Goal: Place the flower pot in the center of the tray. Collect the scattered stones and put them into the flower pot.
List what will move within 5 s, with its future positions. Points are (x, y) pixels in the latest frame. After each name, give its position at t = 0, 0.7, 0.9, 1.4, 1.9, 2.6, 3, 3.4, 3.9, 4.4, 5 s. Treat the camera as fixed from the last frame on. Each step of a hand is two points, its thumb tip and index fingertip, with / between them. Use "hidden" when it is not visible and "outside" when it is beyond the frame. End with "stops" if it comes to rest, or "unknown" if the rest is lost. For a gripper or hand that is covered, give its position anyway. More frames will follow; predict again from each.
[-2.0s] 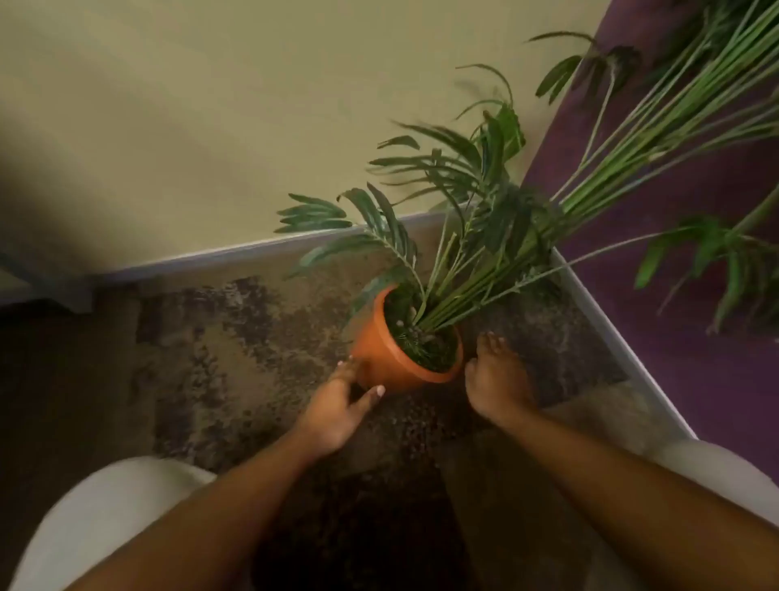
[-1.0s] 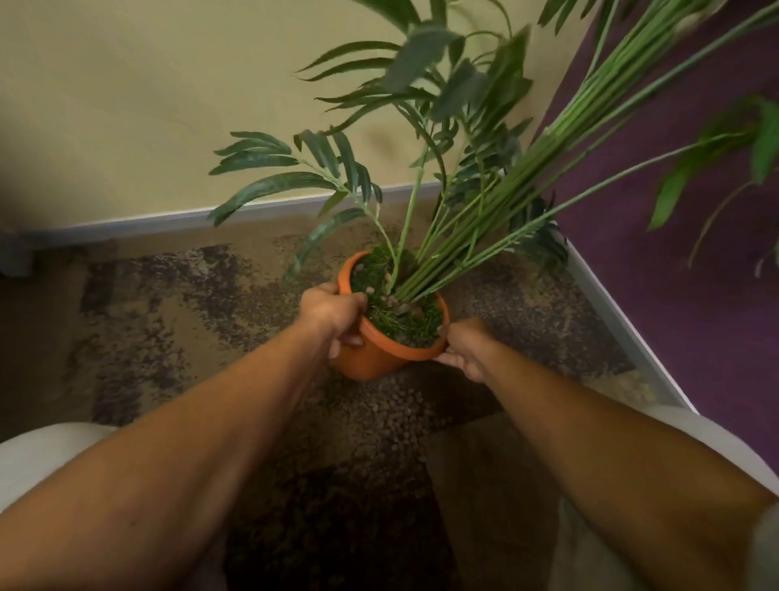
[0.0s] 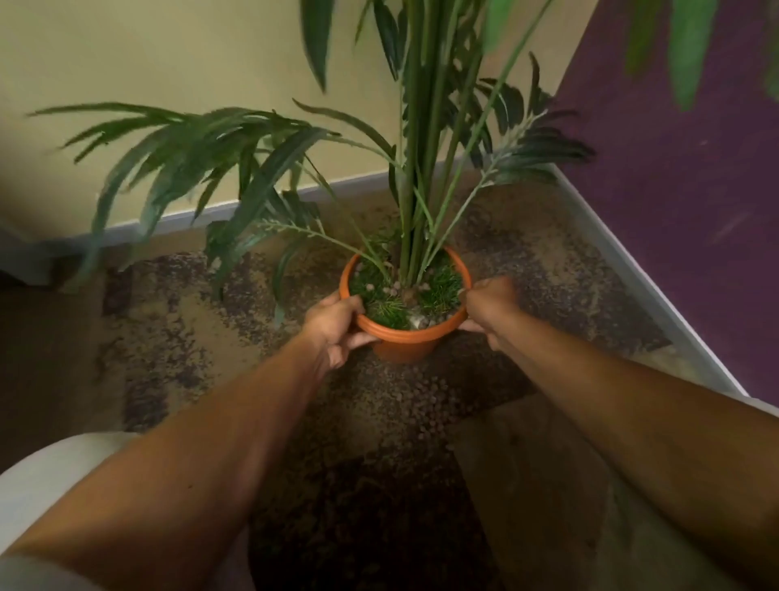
handful of small brown stones: hidden hidden hidden hidden hidden hidden hidden (408, 402) (433, 389) (375, 323) (385, 320)
handful of small brown stones: hidden hidden hidden hidden hidden hidden hidden hidden (466, 407) (466, 412) (468, 384)
left hand: (365, 315)/(368, 291) (367, 328)/(369, 301) (367, 328)/(372, 301) (323, 286)/(365, 307) (398, 393)/(396, 392) (415, 402)/(417, 394) (408, 401)/(411, 394) (405, 413)/(406, 412) (430, 405)/(433, 406) (377, 329)/(382, 328) (390, 327)/(393, 327)
right hand: (463, 293)/(461, 294) (460, 308)/(454, 298) (460, 308)/(453, 297) (482, 354)/(473, 336) (475, 395)/(457, 390) (523, 433)/(525, 421) (503, 422)/(499, 418) (479, 410)/(475, 402) (478, 410)/(473, 408) (476, 422)/(473, 418) (466, 397)/(464, 399)

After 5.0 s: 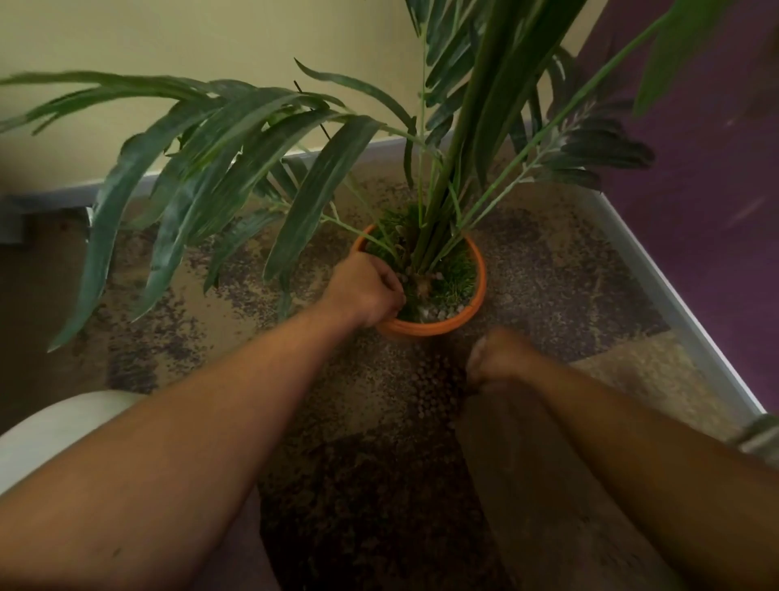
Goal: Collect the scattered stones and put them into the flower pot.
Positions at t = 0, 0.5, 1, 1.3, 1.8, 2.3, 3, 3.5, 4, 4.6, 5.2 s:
handful of small brown stones: (396, 294) (407, 306) hidden hidden hidden hidden hidden hidden hidden hidden hidden
handful of small brown stones: (475, 363) (450, 298) hidden hidden hidden hidden hidden hidden hidden hidden hidden
handful of small brown stones: hidden hidden hidden hidden hidden hidden (418, 395) (415, 390) (420, 369) (393, 294) hidden
handful of small brown stones: hidden hidden hidden hidden hidden (456, 373) (449, 373) (450, 369) (459, 359) (457, 290) hidden
left hand: (401, 301)/(404, 301) (406, 304)/(414, 302) (447, 338)/(423, 342) (406, 413)/(391, 398) (425, 408)/(416, 396) (414, 408)/(416, 404) (408, 409)/(416, 405) (411, 408)/(416, 398) (416, 394)/(428, 385) (394, 299)/(394, 288) (410, 388)/(411, 392)
right hand: (472, 376)/(470, 378) (440, 301)/(442, 297) (516, 276)/(514, 292) (481, 374)/(484, 363) (468, 378)/(461, 359) (459, 381)/(449, 376) (463, 372)/(455, 372) (450, 383)/(452, 380) (450, 381)/(451, 377) (444, 304)/(446, 298) (492, 309)/(489, 309)

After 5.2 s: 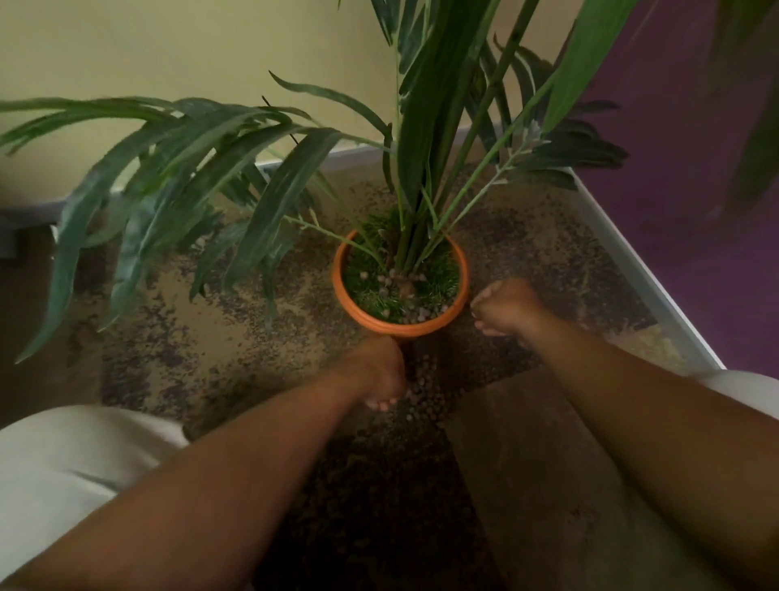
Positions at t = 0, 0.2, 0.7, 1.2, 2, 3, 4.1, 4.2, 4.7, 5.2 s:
handful of small brown stones: hidden hidden hidden (415, 383) (418, 386) (362, 286) hidden hidden hidden hidden
handful of small brown stones: hidden hidden hidden (448, 390) (451, 343) (430, 286) hidden hidden hidden hidden
left hand: (396, 389)/(397, 392) (408, 406)/(399, 392) (411, 403)/(413, 391) (409, 404)/(413, 398) (415, 413)/(411, 402) (358, 297)/(363, 277) (399, 385)/(412, 378) (400, 380)/(413, 375) (407, 387)/(414, 381) (412, 394)/(412, 388)
right hand: (477, 308)/(473, 308) (459, 349)/(449, 348) (461, 400)/(449, 387) (449, 401)/(447, 401) (451, 365)/(446, 361) (442, 285)/(421, 279) (429, 375)/(416, 363) (435, 379)/(422, 375) (437, 388)/(427, 384) (445, 385)/(434, 384)

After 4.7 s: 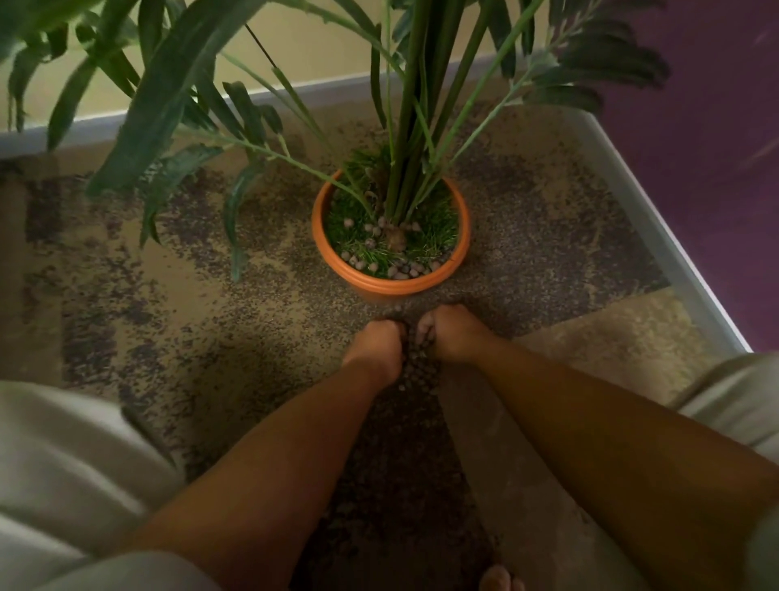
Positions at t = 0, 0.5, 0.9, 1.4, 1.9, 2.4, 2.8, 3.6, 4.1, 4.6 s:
handful of small brown stones: (403, 334) (402, 337) (404, 335) (393, 312) (342, 239) hidden hidden hidden hidden hidden
handful of small brown stones: (427, 334) (434, 337) (438, 334) (429, 274) (425, 234) hidden hidden hidden hidden hidden
handful of small brown stones: hidden hidden hidden hidden hidden hidden hidden hidden (408, 350) (383, 356)
handful of small brown stones: hidden hidden hidden hidden hidden hidden hidden hidden (443, 323) (412, 335)
left hand: (397, 350)/(405, 344) (402, 357)/(402, 350) (404, 358)/(401, 348) (387, 348)/(393, 343) (341, 235)/(341, 234) (381, 233)/(360, 256) (412, 377)/(396, 379) (414, 375)/(410, 352) (414, 366)/(415, 358) (390, 370)/(388, 368)
right hand: (430, 351)/(419, 347) (439, 348)/(426, 347) (438, 353)/(428, 349) (419, 299)/(417, 285) (410, 252)/(416, 241) (461, 219)/(458, 225) (446, 310)/(446, 306) (446, 340)/(440, 328) (439, 336)/(432, 328) (414, 341)/(411, 328)

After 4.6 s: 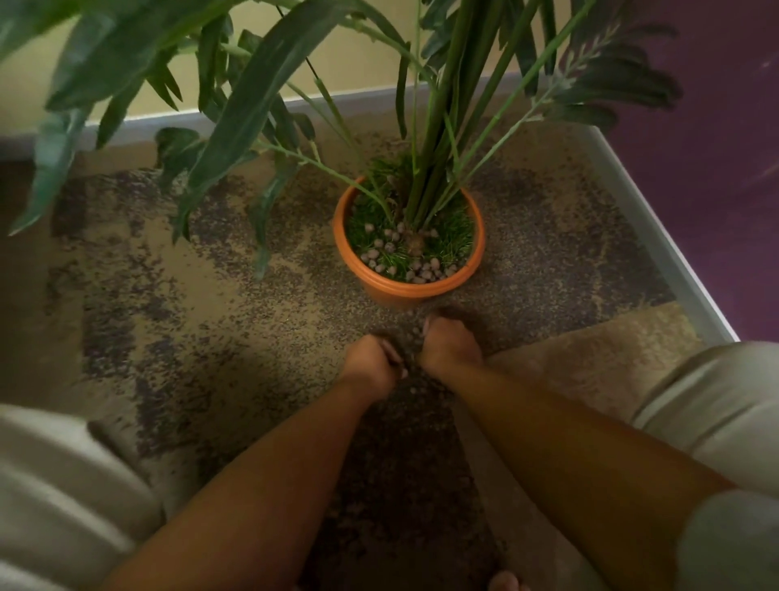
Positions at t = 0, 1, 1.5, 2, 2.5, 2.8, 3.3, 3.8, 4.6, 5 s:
handful of small brown stones: (396, 358) (395, 360) (403, 297) (389, 226) hidden hidden hidden hidden hidden hidden
handful of small brown stones: (424, 339) (417, 343) (456, 293) (462, 233) hidden hidden hidden hidden hidden hidden
handful of small brown stones: hidden hidden hidden hidden hidden hidden hidden (404, 326) (416, 345) (418, 332)
handful of small brown stones: hidden hidden hidden hidden hidden hidden hidden (435, 329) (440, 323) (474, 284)
left hand: (403, 372)/(401, 370) (403, 372)/(399, 369) (419, 312)/(417, 309) (400, 241)/(388, 213) (407, 202)/(389, 233) (451, 330)/(418, 345) (393, 347)/(392, 341) (399, 342)/(411, 330) (402, 352)/(410, 354) (409, 354)/(422, 349)
right hand: (426, 345)/(423, 332) (430, 337)/(424, 341) (453, 323)/(446, 314) (449, 247)/(450, 236) (479, 233)/(481, 231) (470, 305)/(474, 300) (426, 340)/(413, 330) (443, 332)/(431, 335) (444, 330)/(433, 333) (469, 305)/(466, 298)

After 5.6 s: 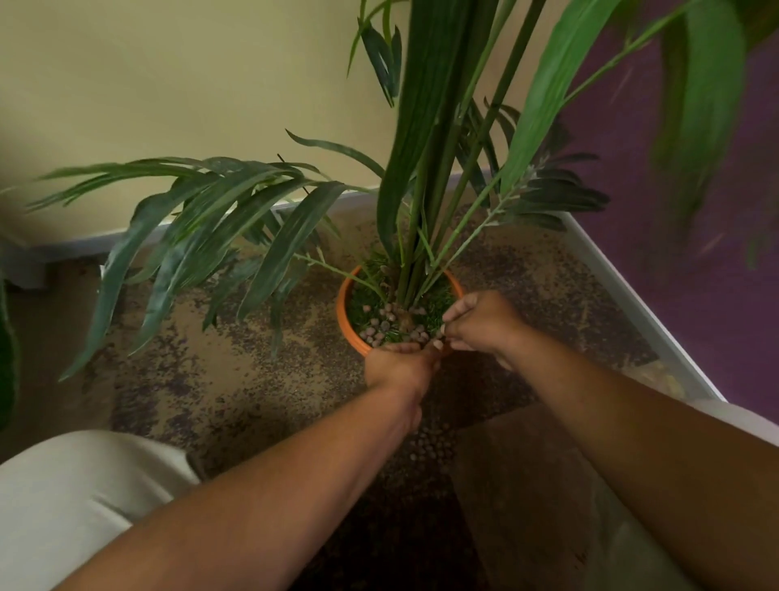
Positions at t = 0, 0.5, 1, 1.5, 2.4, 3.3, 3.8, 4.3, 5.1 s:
handful of small brown stones: hidden hidden hidden hidden (429, 392) (430, 425) (424, 428) (417, 434) (421, 422)
left hand: (444, 342)/(436, 347) (430, 337)/(429, 354) (415, 452)/(419, 411) (420, 450)/(419, 433) (406, 439)/(402, 427) (412, 434)/(407, 422) (408, 435)/(405, 425) (398, 431)/(405, 426) (401, 431)/(406, 426)
right hand: (444, 331)/(444, 324) (470, 317)/(468, 316) (467, 421)/(464, 410) (437, 418)/(429, 396) (434, 389)/(430, 384) (427, 440)/(425, 440) (422, 437)/(422, 439) (412, 440)/(419, 433) (425, 430)/(424, 423)

